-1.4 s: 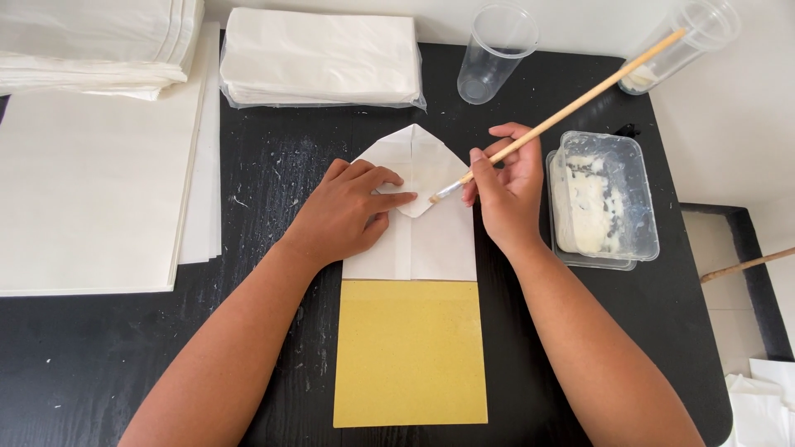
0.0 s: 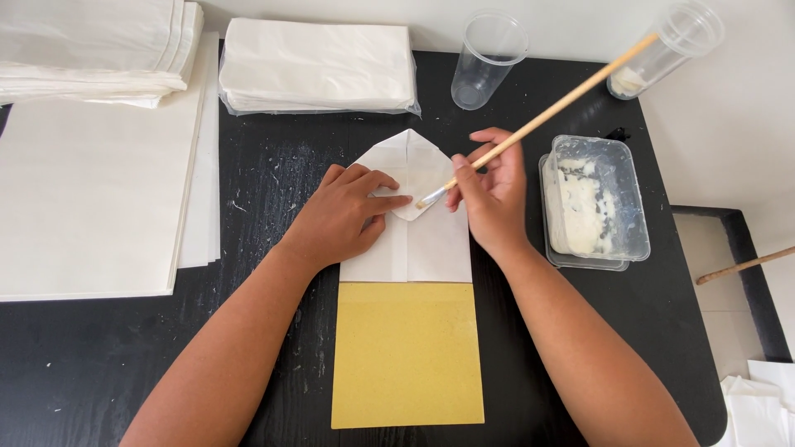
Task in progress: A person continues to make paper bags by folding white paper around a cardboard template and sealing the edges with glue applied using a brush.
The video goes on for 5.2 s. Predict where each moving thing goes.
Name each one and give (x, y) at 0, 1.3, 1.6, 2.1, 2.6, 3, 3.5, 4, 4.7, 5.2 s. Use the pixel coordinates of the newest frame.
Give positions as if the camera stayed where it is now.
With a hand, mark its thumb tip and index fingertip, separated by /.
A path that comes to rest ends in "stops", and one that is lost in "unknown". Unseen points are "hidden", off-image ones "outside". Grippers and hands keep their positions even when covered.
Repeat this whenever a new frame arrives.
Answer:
long wooden glue brush: (537, 120) (555, 127) (536, 136) (524, 137) (524, 130) (520, 132) (542, 125) (545, 120) (566, 157) (579, 213)
right hand: (461, 160)/(475, 138) (475, 163)/(491, 137) (459, 181)/(469, 148) (451, 186)/(459, 152) (461, 162)/(473, 149) (446, 170)/(461, 153) (463, 161)/(478, 146) (466, 158)/(481, 143) (467, 158)/(466, 155) (569, 170)/(529, 166)

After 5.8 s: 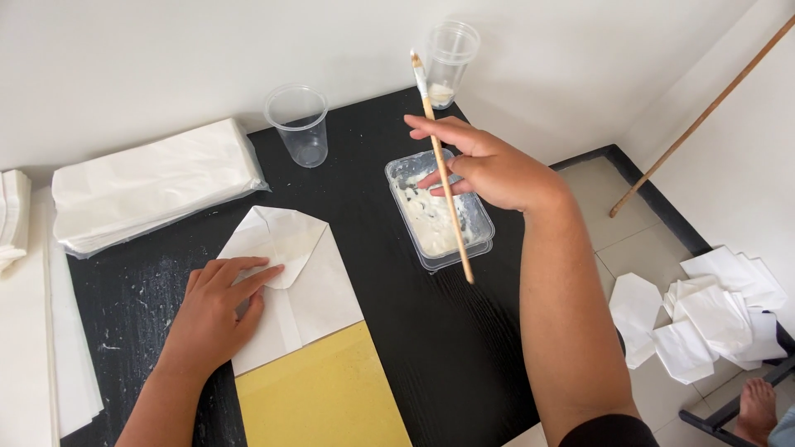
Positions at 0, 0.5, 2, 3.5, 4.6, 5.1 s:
long wooden glue brush: (442, 168) (440, 207) (391, 209) stops
folded white paper bag: (284, 286) (282, 286) (288, 259) stops
left hand: (257, 294)/(280, 268) (255, 293)/(279, 268) (255, 267)/(273, 240) (270, 249)/(277, 234) (253, 267)/(250, 257) (250, 267)/(254, 261)
right hand: (451, 161)/(407, 120) (425, 186)/(407, 172) (328, 259)/(292, 236) (297, 236)/(290, 229) (300, 246)/(292, 239) (293, 250)/(277, 227)

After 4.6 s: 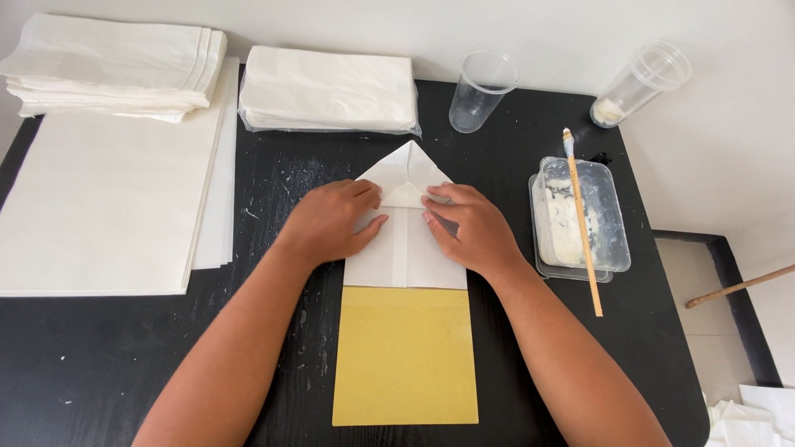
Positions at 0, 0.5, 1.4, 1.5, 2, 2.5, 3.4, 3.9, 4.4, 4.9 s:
left hand: (381, 218)/(377, 207) (379, 217)/(380, 212) (386, 221)/(374, 210) (392, 228)/(391, 201) (392, 223)/(385, 203) (394, 226)/(393, 208) (385, 219)/(378, 216) (383, 217)/(378, 216) (394, 226)/(390, 195) (378, 216)/(368, 213)
right hand: (430, 217)/(422, 207) (422, 218)/(416, 191) (429, 215)/(426, 205) (422, 220)/(414, 200) (422, 223)/(417, 201) (425, 227)/(417, 200) (430, 216)/(436, 221) (427, 221)/(425, 215) (416, 223)/(411, 203) (425, 224)/(434, 218)

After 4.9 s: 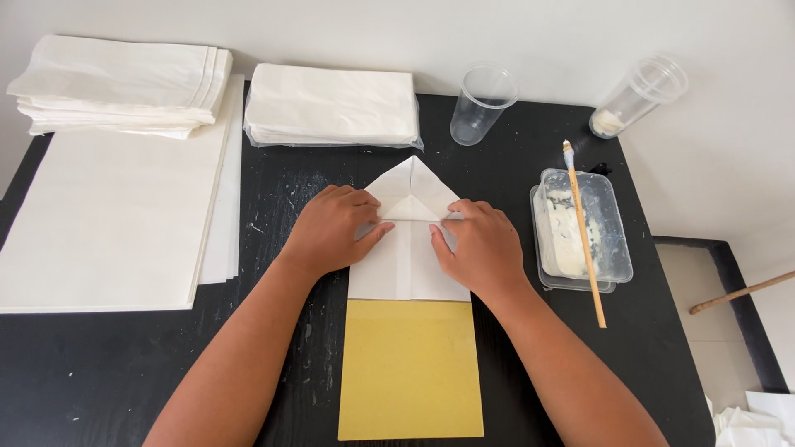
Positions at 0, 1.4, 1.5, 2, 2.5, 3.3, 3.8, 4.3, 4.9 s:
long wooden glue brush: (584, 233) (592, 229) (632, 238) (665, 188) (667, 178) (688, 196) (691, 192) (677, 181) (673, 185)
folded white paper bag: (411, 233) (435, 240) stops
right hand: (435, 233)/(443, 226) (587, 207)/(583, 183) (626, 205)/(613, 194) (616, 200)/(605, 208) (603, 203)/(598, 206) (622, 207)/(621, 202) (630, 196)/(621, 201) stops

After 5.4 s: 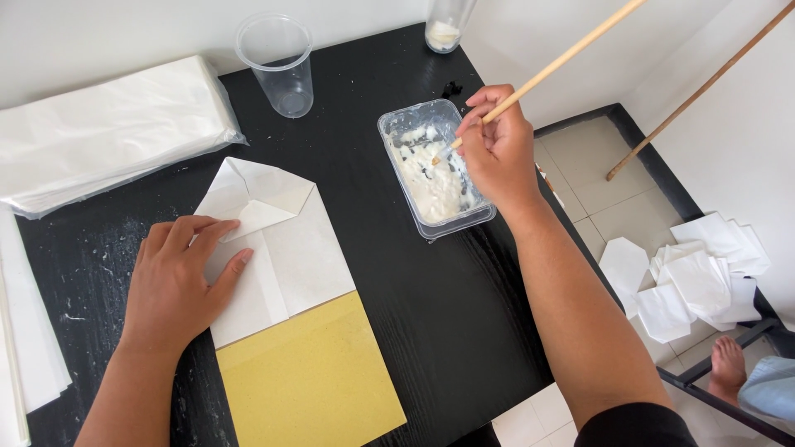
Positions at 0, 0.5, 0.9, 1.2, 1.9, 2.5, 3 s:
long wooden glue brush: (532, 83) (561, 90) (530, 91) (531, 97) (544, 99) (554, 80) (564, 88)
left hand: (242, 255)/(232, 225) (242, 256)/(225, 220) (241, 252)/(206, 199) (245, 253)/(215, 201) (244, 252)/(218, 204) (253, 268)/(224, 206) (274, 259)/(266, 229)
right hand: (473, 124)/(470, 108) (487, 123)/(481, 116) (462, 128)/(456, 122) (466, 129)/(459, 120) (469, 133)/(463, 120) (488, 105)/(484, 98) (500, 93)/(506, 81)

